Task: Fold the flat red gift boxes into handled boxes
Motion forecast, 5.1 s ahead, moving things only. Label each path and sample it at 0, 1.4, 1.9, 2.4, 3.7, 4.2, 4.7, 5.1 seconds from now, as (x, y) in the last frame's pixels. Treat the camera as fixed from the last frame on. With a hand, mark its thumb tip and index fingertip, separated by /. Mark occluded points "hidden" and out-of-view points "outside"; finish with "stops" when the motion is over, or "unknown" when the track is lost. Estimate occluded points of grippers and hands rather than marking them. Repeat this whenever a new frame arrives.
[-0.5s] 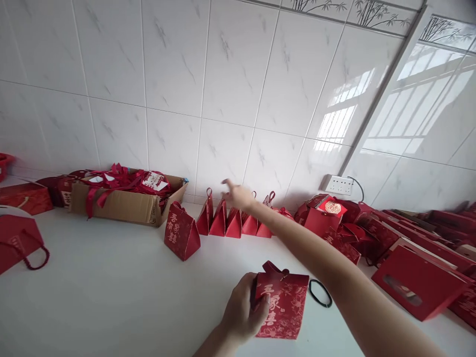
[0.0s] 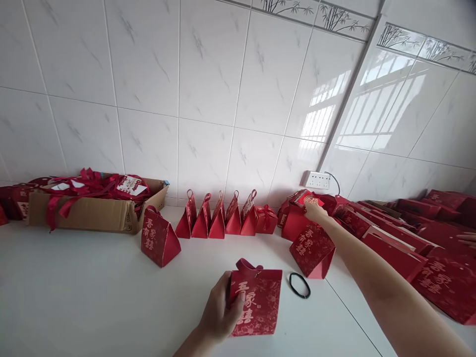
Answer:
red gift box with gold characters and strap handle: (256, 300) (253, 323) (255, 313) (257, 304) (252, 304) (254, 299) stops
plain red gift box with window: (296, 224) (250, 265) (311, 286) (203, 233) (169, 265) (174, 259) stops
small red box with bow and gold emblem: (307, 199) (307, 199) (307, 199) (307, 199) (307, 199) (307, 199) (307, 200) (304, 184)
right hand: (298, 209)/(301, 206) (259, 192)/(249, 202) (296, 191)/(267, 202) (232, 192)/(229, 202) (174, 241)/(178, 236) (271, 196)/(279, 189) (294, 196)/(313, 194) (301, 184)/(316, 180)

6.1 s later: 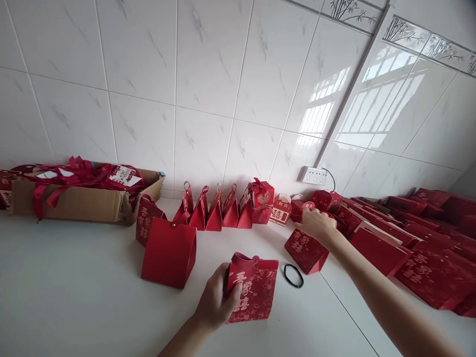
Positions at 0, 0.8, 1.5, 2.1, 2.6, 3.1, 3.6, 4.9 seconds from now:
red gift box with gold characters and strap handle: (252, 289) (249, 286) (238, 259) stops
red gift box with gold characters and strap handle: (306, 249) (317, 278) (335, 326) (333, 345) (301, 333) (298, 331) (303, 343) (323, 348)
left hand: (239, 281)/(240, 279) (238, 278)/(236, 275) (233, 271)/(215, 245) (274, 288)/(276, 278) (279, 298)/(284, 301) (273, 297)/(294, 299) (272, 296)/(295, 299) (268, 299)/(297, 291)

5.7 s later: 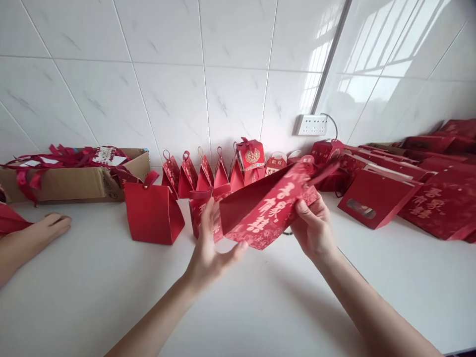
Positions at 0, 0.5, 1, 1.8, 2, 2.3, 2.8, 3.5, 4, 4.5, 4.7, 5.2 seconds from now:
red gift box with gold characters and strap handle: (206, 210) (206, 210) (206, 210) (206, 210) (206, 210) (206, 210) (204, 210) (240, 247) (240, 253) (239, 250) stops
red gift box with gold characters and strap handle: (266, 208) (252, 213) (260, 209) (271, 174) (272, 170) stops
black hair tie: (287, 231) (287, 231) (287, 231) (287, 231) (287, 231) (287, 231) (287, 231) (287, 231) (287, 231) (287, 231) (283, 221) (276, 204)
left hand: (243, 235)/(216, 192) (249, 251)/(224, 204) (247, 254)/(236, 210) (248, 269)/(261, 271) (257, 269)/(261, 273) (255, 268)/(259, 269) (220, 234)/(223, 222) (227, 223)/(230, 212) (226, 224)/(227, 221) (228, 225)/(224, 221) (226, 225)/(221, 222) (226, 229)/(229, 234)
right hand: (289, 202)/(290, 198) (265, 211)/(263, 207) (274, 203)/(266, 200) unknown

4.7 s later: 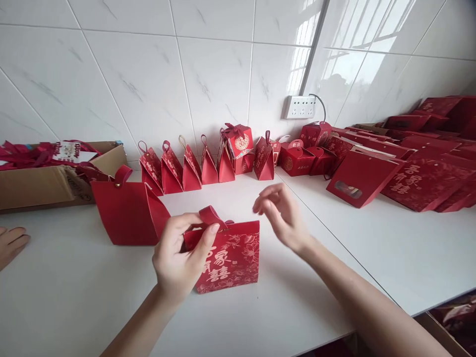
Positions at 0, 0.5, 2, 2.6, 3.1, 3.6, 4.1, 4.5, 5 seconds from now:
red gift box with gold characters and strap handle: (225, 256) (229, 253) (228, 264) (229, 263) (230, 265) stops
black hair tie: (272, 206) (266, 195) (266, 188) stops
left hand: (213, 224)/(207, 221) (214, 228)/(216, 234) (223, 230)/(230, 229) (223, 231)/(238, 229) (225, 231)/(230, 233) (221, 233)/(236, 230) (221, 232)/(236, 227) (221, 230)/(236, 225) (221, 235)/(236, 227)
right hand: (254, 202)/(254, 201) (272, 200)/(267, 204) (242, 234)/(234, 232) (239, 233)/(238, 235) (237, 233)/(238, 235) (240, 233)/(238, 236) (239, 232)/(238, 235) (239, 229)/(237, 233) (243, 234)/(239, 234)

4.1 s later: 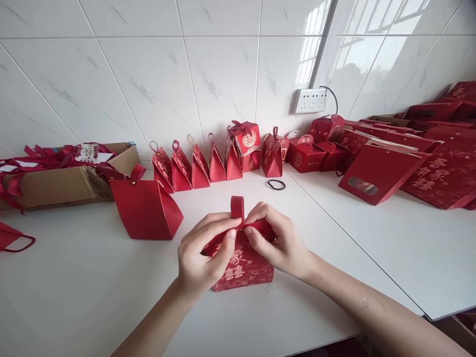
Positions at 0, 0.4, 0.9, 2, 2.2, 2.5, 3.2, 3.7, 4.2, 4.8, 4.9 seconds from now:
left hand: (230, 228)/(244, 223) (230, 226)/(245, 221) (230, 230)/(245, 223) (237, 227)/(233, 222) (238, 228)/(233, 216) (236, 229)/(237, 234) (239, 235)/(245, 233) (235, 234)/(243, 235) (236, 234)/(239, 240) stops

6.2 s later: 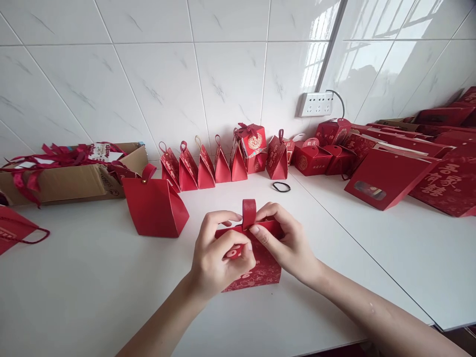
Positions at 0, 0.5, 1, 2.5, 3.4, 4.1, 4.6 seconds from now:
left hand: (244, 236)/(246, 249) (199, 207)/(203, 210) (210, 199)/(199, 200) (240, 229)/(252, 225) (241, 228)/(247, 225) (240, 228)/(253, 219) (242, 228)/(252, 220)
right hand: (254, 225)/(255, 224) (292, 184)/(287, 188) (275, 200)/(269, 201) (259, 231)/(252, 231) (259, 229)/(255, 231) stops

